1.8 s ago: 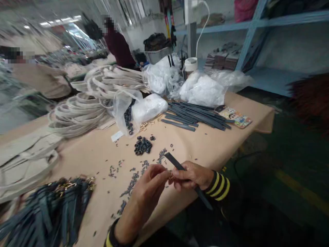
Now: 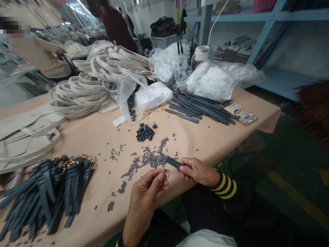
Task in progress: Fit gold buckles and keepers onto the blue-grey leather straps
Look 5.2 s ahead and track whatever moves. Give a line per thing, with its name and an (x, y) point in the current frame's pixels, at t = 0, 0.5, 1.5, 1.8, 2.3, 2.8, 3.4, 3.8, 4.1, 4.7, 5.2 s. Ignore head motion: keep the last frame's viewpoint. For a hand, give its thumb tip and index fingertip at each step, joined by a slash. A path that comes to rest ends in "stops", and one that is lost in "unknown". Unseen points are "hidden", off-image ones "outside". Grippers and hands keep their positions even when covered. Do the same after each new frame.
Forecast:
blue-grey leather strap: (186, 170) (183, 180) (181, 177) (181, 177) (180, 174) (177, 181) (179, 182) (170, 167) (166, 145) (159, 143) (163, 154)
gold buckle: (166, 175) (171, 177) (173, 180) (175, 179) (173, 176) (172, 178) (163, 176) (156, 169) (149, 152) (144, 151) (149, 164)
dark leather keeper loop: (155, 126) (155, 126) (155, 126) (155, 126) (155, 126) (155, 126) (155, 126) (155, 126) (155, 126) (156, 126) (167, 155)
left hand: (165, 175)/(166, 174) (169, 176)/(170, 177) (170, 179)/(174, 179) (173, 178)/(174, 179) (170, 179)/(170, 178) (170, 183)/(170, 184) (168, 178)/(166, 182) (163, 168)/(165, 173) (154, 149)/(155, 156) (150, 147)/(151, 154) (157, 160)/(157, 166)
right hand: (178, 169)/(181, 173) (177, 179)/(175, 182) (178, 179)/(178, 180) (177, 179)/(177, 176) (173, 178)/(177, 179) (175, 183)/(177, 183) (175, 175)/(180, 186) (168, 172)/(173, 177) (157, 134)/(157, 135) (156, 126)/(157, 127) (163, 155)/(168, 155)

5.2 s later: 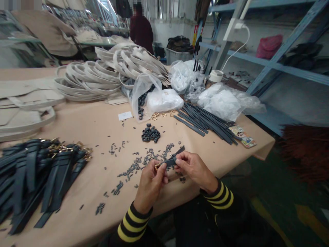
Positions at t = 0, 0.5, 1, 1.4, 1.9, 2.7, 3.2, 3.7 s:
blue-grey leather strap: (173, 159) (177, 169) (180, 174) (179, 169) (180, 171) (186, 183) (189, 190) (189, 195)
gold buckle: (157, 167) (165, 182) (168, 186) (166, 185) (168, 187) (164, 189) (169, 193) (171, 199)
dark leather keeper loop: (176, 161) (177, 173) (180, 179) (179, 177) (177, 184) (180, 186) (183, 190) (185, 195)
left hand: (167, 164)/(164, 171) (173, 183)/(172, 185) (176, 186)/(175, 190) (174, 183)/(173, 188) (173, 189)/(177, 191) (174, 188)/(173, 194) (180, 190)/(179, 195) (181, 196)/(184, 193)
right hand: (174, 161)/(176, 162) (181, 174)/(182, 176) (182, 182)/(183, 177) (179, 184)/(182, 181) (178, 189)/(177, 187) (190, 183)/(187, 176) (192, 193)/(195, 200) (191, 198)/(196, 207)

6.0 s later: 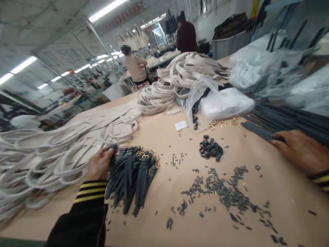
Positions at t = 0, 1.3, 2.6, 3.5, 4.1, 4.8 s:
dark leather keeper loop: hidden hidden hidden (216, 144) (257, 227) outside
left hand: (113, 150)/(113, 148) (235, 219)/(234, 222) (253, 231)/(258, 236) (218, 144)/(216, 143) (256, 222)/(249, 218) outside/(269, 243)

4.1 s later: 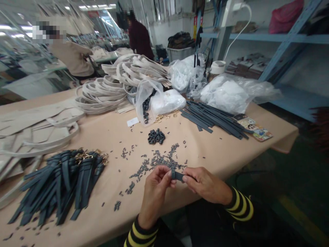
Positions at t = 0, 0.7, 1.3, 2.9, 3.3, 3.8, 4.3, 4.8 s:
blue-grey leather strap: (198, 184) (190, 189) (199, 158) (197, 153) (198, 147) (195, 142) (198, 146) (203, 149)
dark leather keeper loop: (173, 175) (177, 185) hidden hidden hidden hidden hidden hidden
heap of gold buckles: (165, 117) (165, 117) (165, 117) (165, 117) (165, 117) (165, 117) (165, 117) (184, 137)
left hand: (172, 172)/(170, 173) (181, 182)/(180, 182) (167, 130)/(168, 131) (177, 113)/(178, 113) (182, 120)/(181, 121) (201, 114)/(201, 107) (180, 107)/(179, 107) (186, 136)/(185, 129)
right hand: (183, 178)/(188, 187) (181, 176)/(181, 180) (190, 146)/(189, 154) (189, 143)/(187, 151) (193, 138)/(191, 147) (195, 136)/(190, 147) (194, 137)/(191, 146) (199, 136)/(195, 141)

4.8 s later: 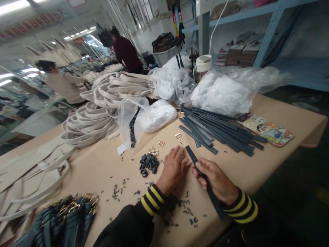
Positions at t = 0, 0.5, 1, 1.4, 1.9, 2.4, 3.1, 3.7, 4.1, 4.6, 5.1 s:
blue-grey leather strap: (205, 180) (208, 181) (207, 190) (203, 215) (195, 233) outside outside outside outside outside outside
gold buckle: hidden hidden (173, 172) (181, 214) (174, 245) outside outside outside outside outside outside
heap of gold buckles: (181, 158) (183, 164) stops
left hand: (182, 158)/(180, 148) (178, 170)/(180, 168) (173, 174)/(174, 176) (184, 220)/(185, 217) outside/(177, 246) outside outside outside outside outside outside
right hand: (196, 162)/(193, 169) (201, 162)/(198, 167) (193, 176)/(193, 179) (185, 214)/(189, 212) (184, 232)/(184, 227) outside outside outside (186, 246)/(190, 243) outside/(186, 243) outside

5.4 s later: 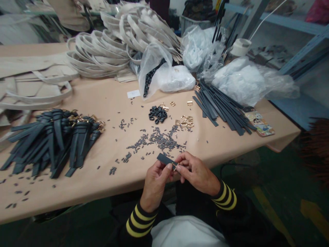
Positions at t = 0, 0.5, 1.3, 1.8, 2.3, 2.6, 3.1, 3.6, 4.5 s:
blue-grey leather strap: (178, 165) (178, 168) (179, 168) (181, 168) (181, 169) (181, 168) (180, 168) (175, 189) (174, 170)
gold buckle: (175, 167) (175, 169) (175, 169) (176, 169) (176, 169) (176, 168) (180, 164) (173, 179) (162, 168)
left hand: (172, 165)/(173, 165) (173, 166)/(174, 172) (172, 167)/(174, 170) (175, 169)/(175, 168) (175, 169)/(173, 170) (175, 170)/(172, 169) (171, 174)/(179, 175) (175, 183)/(172, 183) (169, 167)/(169, 173)
right hand: (177, 168)/(176, 165) (178, 171)/(179, 166) (178, 170)/(181, 172) (176, 170)/(181, 173) (177, 171)/(178, 175) (177, 170)/(179, 173) (176, 171)/(183, 172) (174, 186)/(179, 185) (174, 170)/(177, 174)

